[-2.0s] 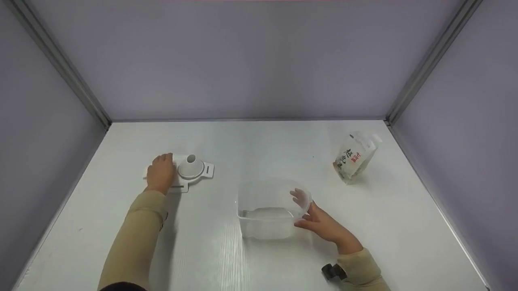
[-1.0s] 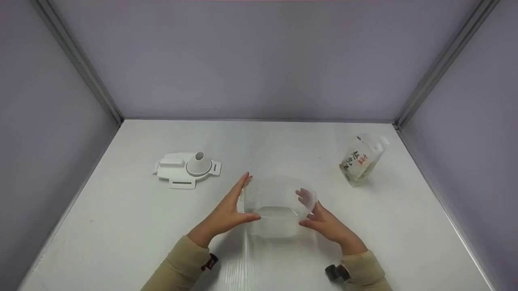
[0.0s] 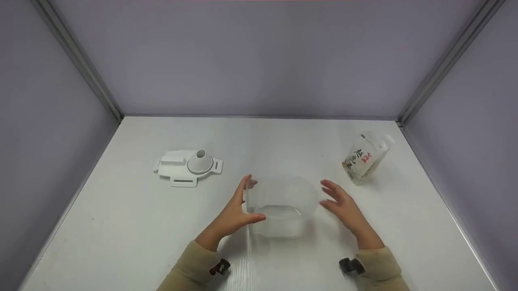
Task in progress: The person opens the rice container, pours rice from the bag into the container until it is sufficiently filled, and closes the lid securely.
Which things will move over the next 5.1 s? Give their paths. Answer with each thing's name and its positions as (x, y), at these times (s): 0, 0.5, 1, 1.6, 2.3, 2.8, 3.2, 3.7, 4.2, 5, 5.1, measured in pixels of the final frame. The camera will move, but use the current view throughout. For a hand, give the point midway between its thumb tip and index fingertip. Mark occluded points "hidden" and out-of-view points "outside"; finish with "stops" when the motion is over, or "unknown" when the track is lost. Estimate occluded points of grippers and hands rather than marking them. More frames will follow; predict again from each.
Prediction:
white printed rice bag: (366, 157) (366, 157) (366, 156) (367, 160) (379, 169) (382, 183) (350, 195) (335, 198) stops
right hand: (321, 190) (372, 169) (367, 164) (362, 166) (371, 173) (370, 190) (352, 200) (345, 203) (347, 200) stops

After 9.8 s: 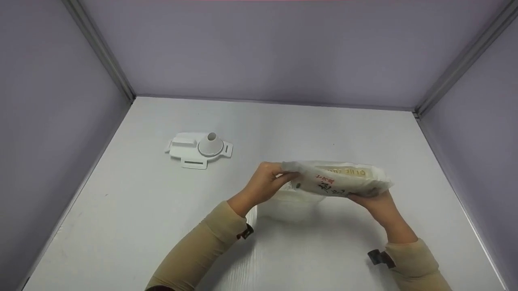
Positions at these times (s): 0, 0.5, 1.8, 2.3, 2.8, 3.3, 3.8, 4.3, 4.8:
white printed rice bag: (337, 179) (342, 179) (347, 180) (348, 179) (351, 181) (369, 182) (376, 182) (376, 182) (372, 183)
right hand: (348, 185) (352, 186) (356, 187) (359, 186) (363, 188) (379, 189) (387, 190) stops

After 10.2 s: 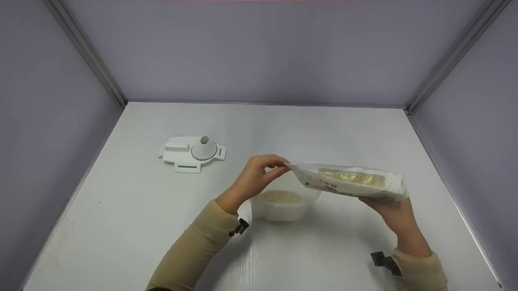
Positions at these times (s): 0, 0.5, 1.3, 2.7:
white printed rice bag: (350, 181) (354, 182) (362, 180) (354, 181)
right hand: (361, 187) (366, 188) (374, 185) (369, 186)

